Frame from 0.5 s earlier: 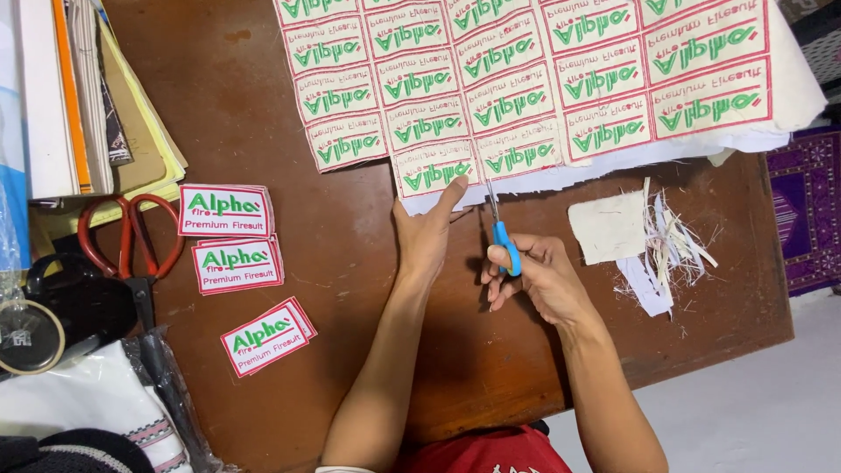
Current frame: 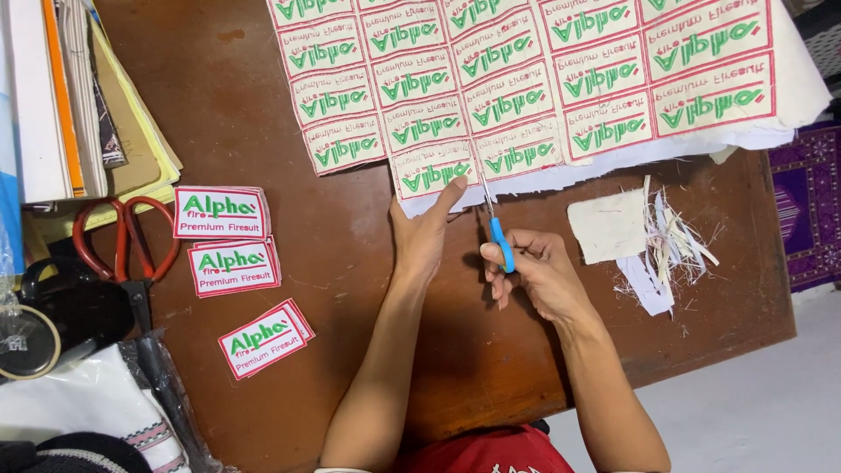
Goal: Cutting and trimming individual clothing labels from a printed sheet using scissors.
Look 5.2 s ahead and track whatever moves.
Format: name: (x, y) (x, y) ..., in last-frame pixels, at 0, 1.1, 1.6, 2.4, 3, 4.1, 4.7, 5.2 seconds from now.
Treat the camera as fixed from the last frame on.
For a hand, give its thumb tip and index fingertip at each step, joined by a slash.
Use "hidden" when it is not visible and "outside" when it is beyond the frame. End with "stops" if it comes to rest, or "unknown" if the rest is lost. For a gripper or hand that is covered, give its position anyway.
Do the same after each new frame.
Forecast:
blue-handled scissors: (495, 225) (487, 217) (485, 211) (486, 209) (483, 204) (481, 196) (482, 188) (480, 181)
left hand: (456, 184)/(432, 171) (465, 178)/(430, 153) (455, 197)/(426, 177) (457, 174)/(430, 150) (462, 168)/(439, 144) (462, 169)/(440, 143) (465, 170)/(443, 144) (463, 173)/(444, 150)
right hand: (480, 247)/(493, 270) (473, 240)/(487, 264) (473, 233)/(483, 259) (471, 232)/(484, 259) (469, 225)/(483, 254) (466, 216)/(481, 246) (466, 207)/(480, 239) (465, 200)/(478, 234)

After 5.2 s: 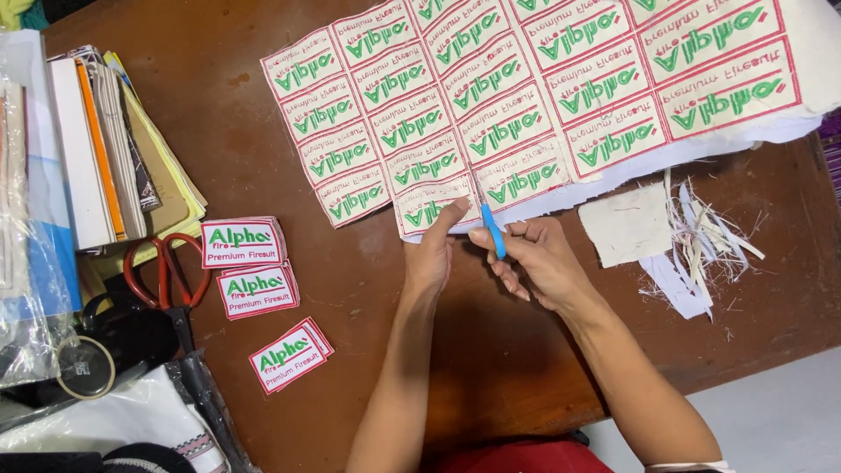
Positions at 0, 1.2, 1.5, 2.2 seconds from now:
blue-handled scissors: (485, 210) (482, 202) (482, 204) (531, 184)
fabric sheet of Alpha labels: (532, 97) (533, 98) (532, 93) (527, 66)
left hand: (470, 201)/(450, 179) (476, 198)/(453, 174) (466, 203)/(442, 176) (453, 192)/(441, 172)
right hand: (472, 231)/(490, 261) (467, 225)/(494, 253) (471, 229)/(488, 257) (530, 226)/(559, 226)

